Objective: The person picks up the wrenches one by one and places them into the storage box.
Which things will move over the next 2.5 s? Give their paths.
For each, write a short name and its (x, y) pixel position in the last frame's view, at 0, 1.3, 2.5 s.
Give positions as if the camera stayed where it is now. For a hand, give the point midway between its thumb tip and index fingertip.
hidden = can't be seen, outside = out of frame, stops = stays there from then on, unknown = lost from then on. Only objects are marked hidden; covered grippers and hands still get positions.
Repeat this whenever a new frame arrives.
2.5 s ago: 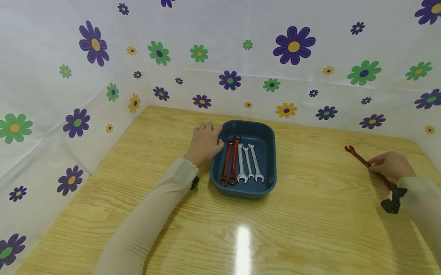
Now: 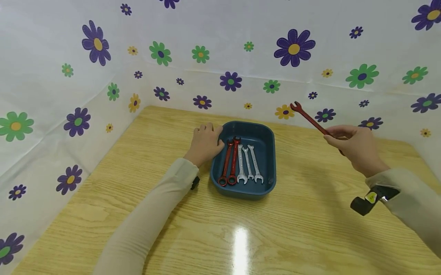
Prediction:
red combination wrench: (322, 129) (254, 141) (247, 159)
right hand: (310, 136) (248, 147) (241, 163)

